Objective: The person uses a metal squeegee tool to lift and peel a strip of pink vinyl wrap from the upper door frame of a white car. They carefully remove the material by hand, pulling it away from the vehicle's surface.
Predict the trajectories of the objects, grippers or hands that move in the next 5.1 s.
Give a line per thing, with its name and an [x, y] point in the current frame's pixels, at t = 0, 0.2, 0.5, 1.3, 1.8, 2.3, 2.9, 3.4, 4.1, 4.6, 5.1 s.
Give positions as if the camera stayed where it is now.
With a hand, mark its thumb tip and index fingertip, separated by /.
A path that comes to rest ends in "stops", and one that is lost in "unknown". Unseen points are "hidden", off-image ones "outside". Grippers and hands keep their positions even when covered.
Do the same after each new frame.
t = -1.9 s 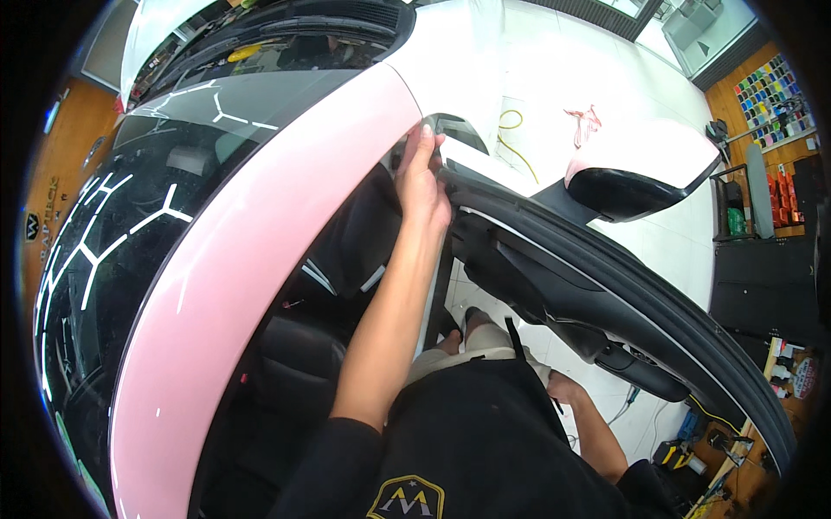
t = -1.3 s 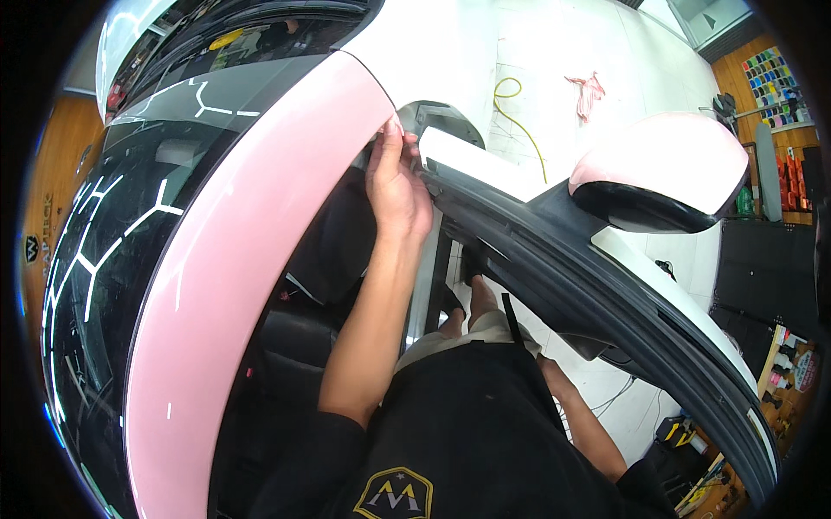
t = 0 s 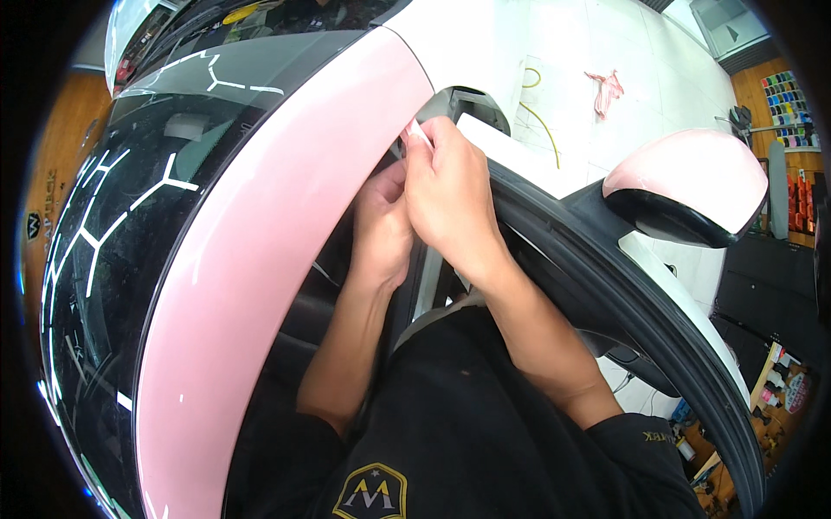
pink vinyl wrap strip: [415, 134] [413, 140] [412, 161] [401, 244] [395, 279] [368, 322] [344, 352] [355, 373] [379, 278] [362, 269] [360, 291]
left hand: [416, 180]/[427, 158] [385, 189]/[412, 171] [380, 155]/[410, 133] [366, 207]/[387, 187] [371, 274]/[395, 255] [384, 386]/[396, 361] [370, 394]/[386, 364] [302, 302]/[362, 280] [371, 273]/[400, 272] [379, 279]/[386, 236] [332, 293]/[346, 236]
right hand: [418, 134]/[419, 147] [424, 147]/[428, 154] [430, 170]/[433, 183] [455, 246]/[448, 249] [369, 191]/[376, 227] [370, 300]/[385, 308] [374, 387]/[368, 393] [387, 413]/[379, 417] [338, 238]/[340, 249] [343, 240]/[342, 244] [335, 253]/[337, 259]

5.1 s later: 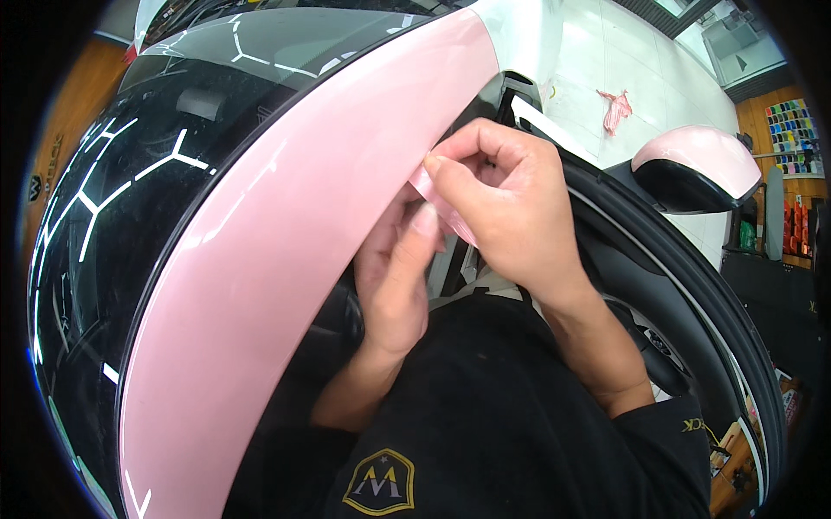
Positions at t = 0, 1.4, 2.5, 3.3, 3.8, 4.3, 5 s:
pink vinyl wrap strip: [443, 208] [444, 201] [441, 200] [439, 197] [442, 196] [436, 179] [427, 211]
left hand: [414, 207]/[427, 162] [408, 198]/[430, 185] [412, 196]/[435, 184] [404, 199]/[425, 185] [411, 201]/[426, 177] [433, 198]/[439, 176] [394, 208]/[411, 173]
right hand: [434, 160]/[427, 172] [437, 169]/[438, 138] [440, 153]/[449, 140] [452, 183]/[446, 150] [454, 150]/[458, 139] [449, 153]/[436, 163] [455, 153]/[445, 147]

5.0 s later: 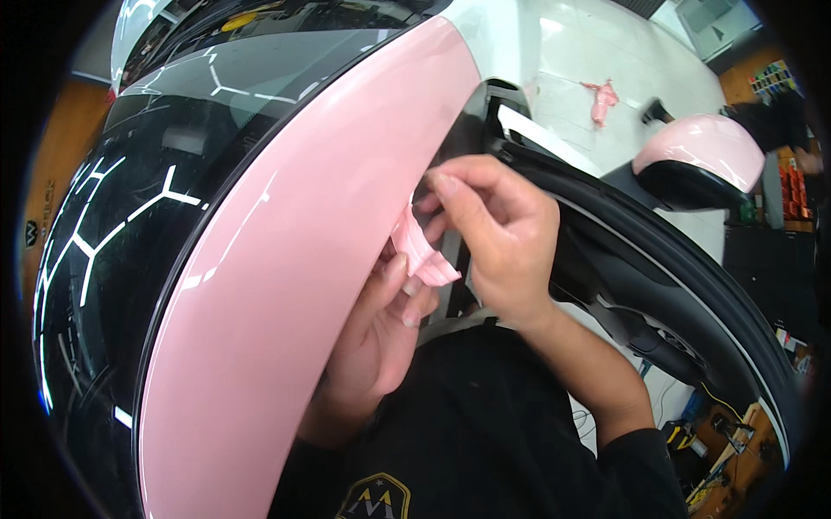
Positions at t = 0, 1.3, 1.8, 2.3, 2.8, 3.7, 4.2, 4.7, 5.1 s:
pink vinyl wrap strip: [419, 252] [412, 262] [413, 267] [411, 276] [423, 277] [446, 243] [429, 222] stops
left hand: [383, 253]/[398, 210] [371, 276]/[378, 215] [371, 281]/[376, 222] [379, 276]/[394, 215] [378, 272]/[383, 216] [423, 230]/[433, 214] [412, 237]/[424, 216] [411, 238]/[424, 228] [409, 238]/[418, 216]
right hand: [444, 183]/[432, 177] [430, 222]/[420, 206] [430, 225]/[417, 208] [430, 229]/[427, 183] [432, 231]/[425, 200] [449, 179]/[436, 175] [429, 182]/[423, 196] [429, 173]/[424, 190] [429, 180]/[429, 188]

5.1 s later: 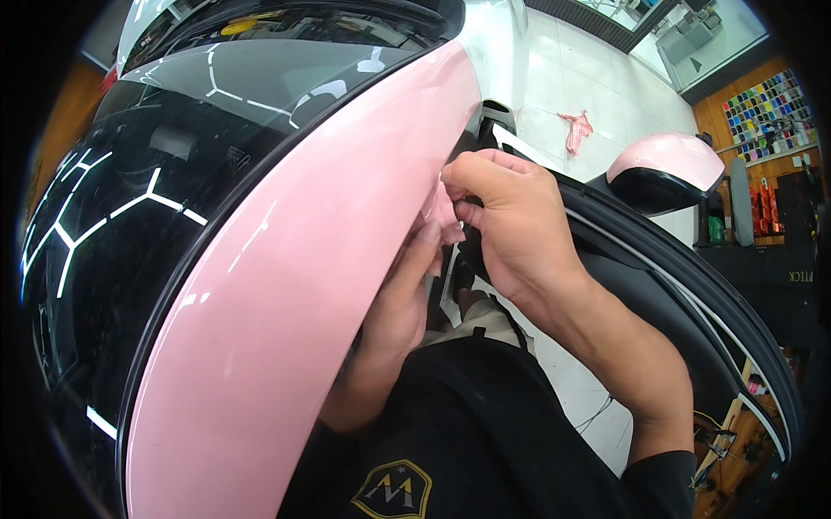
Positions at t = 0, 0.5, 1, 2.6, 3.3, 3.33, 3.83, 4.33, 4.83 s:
right hand: [448, 170]/[448, 177] [513, 119]/[488, 122] [449, 171]/[443, 189] [450, 173]/[435, 186] [439, 161]/[453, 182] [438, 160]/[452, 182] [481, 130]/[480, 159] [443, 174]/[436, 193] [432, 165]/[450, 188]

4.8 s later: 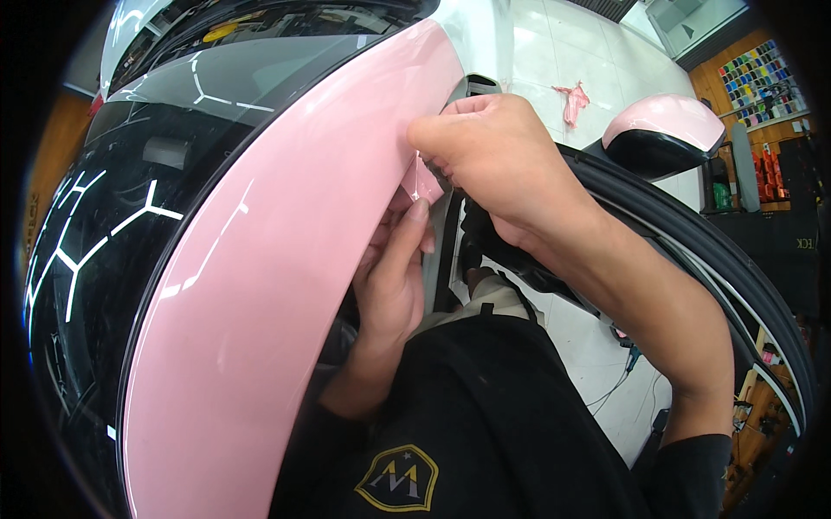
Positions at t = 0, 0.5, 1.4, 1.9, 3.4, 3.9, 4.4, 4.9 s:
left hand: [403, 206]/[412, 190] [405, 204]/[414, 189] [400, 216]/[407, 185] [405, 220]/[400, 175] [419, 239]/[414, 186] [420, 243]/[416, 181] [413, 250]/[408, 182] [410, 251]/[402, 187]
right hand: [407, 137]/[428, 160] [455, 96]/[459, 124] [418, 135]/[403, 168] [467, 87]/[444, 100] [432, 119]/[428, 158] [425, 131]/[412, 169] [427, 136]/[405, 164] [427, 138]/[413, 161]

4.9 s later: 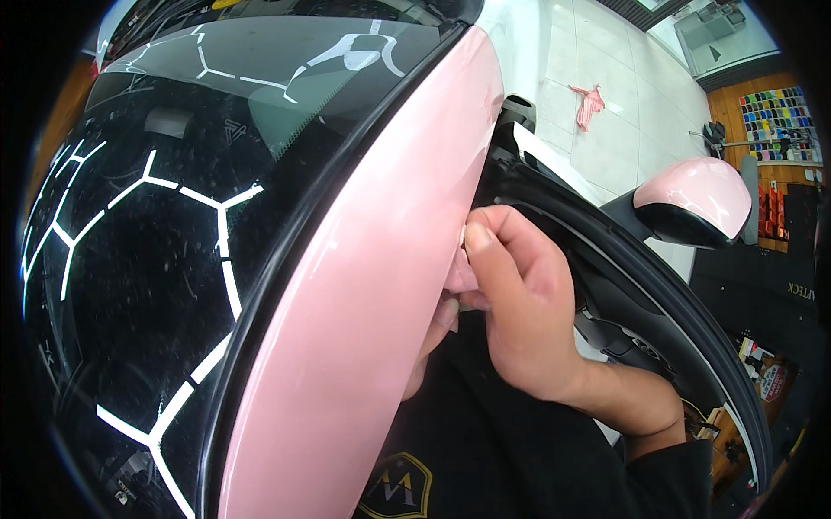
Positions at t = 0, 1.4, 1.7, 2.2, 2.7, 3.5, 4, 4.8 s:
pink vinyl wrap strip: [460, 272] [449, 258] [464, 253] [461, 260] [482, 276] [468, 272] [480, 275] [484, 273]
left hand: [435, 311]/[431, 241] [444, 312]/[452, 252] [470, 293]/[474, 247] [424, 288]/[424, 252] [428, 240]/[442, 234] [447, 283]/[461, 273] [440, 261]/[444, 251] [447, 265]/[457, 263]
right hand: [476, 225]/[455, 242] [462, 199]/[456, 242] [461, 209]/[452, 242] [454, 216]/[434, 221] [457, 222]/[453, 247] [464, 232]/[446, 252] [470, 224]/[460, 251] [496, 223]/[479, 257]

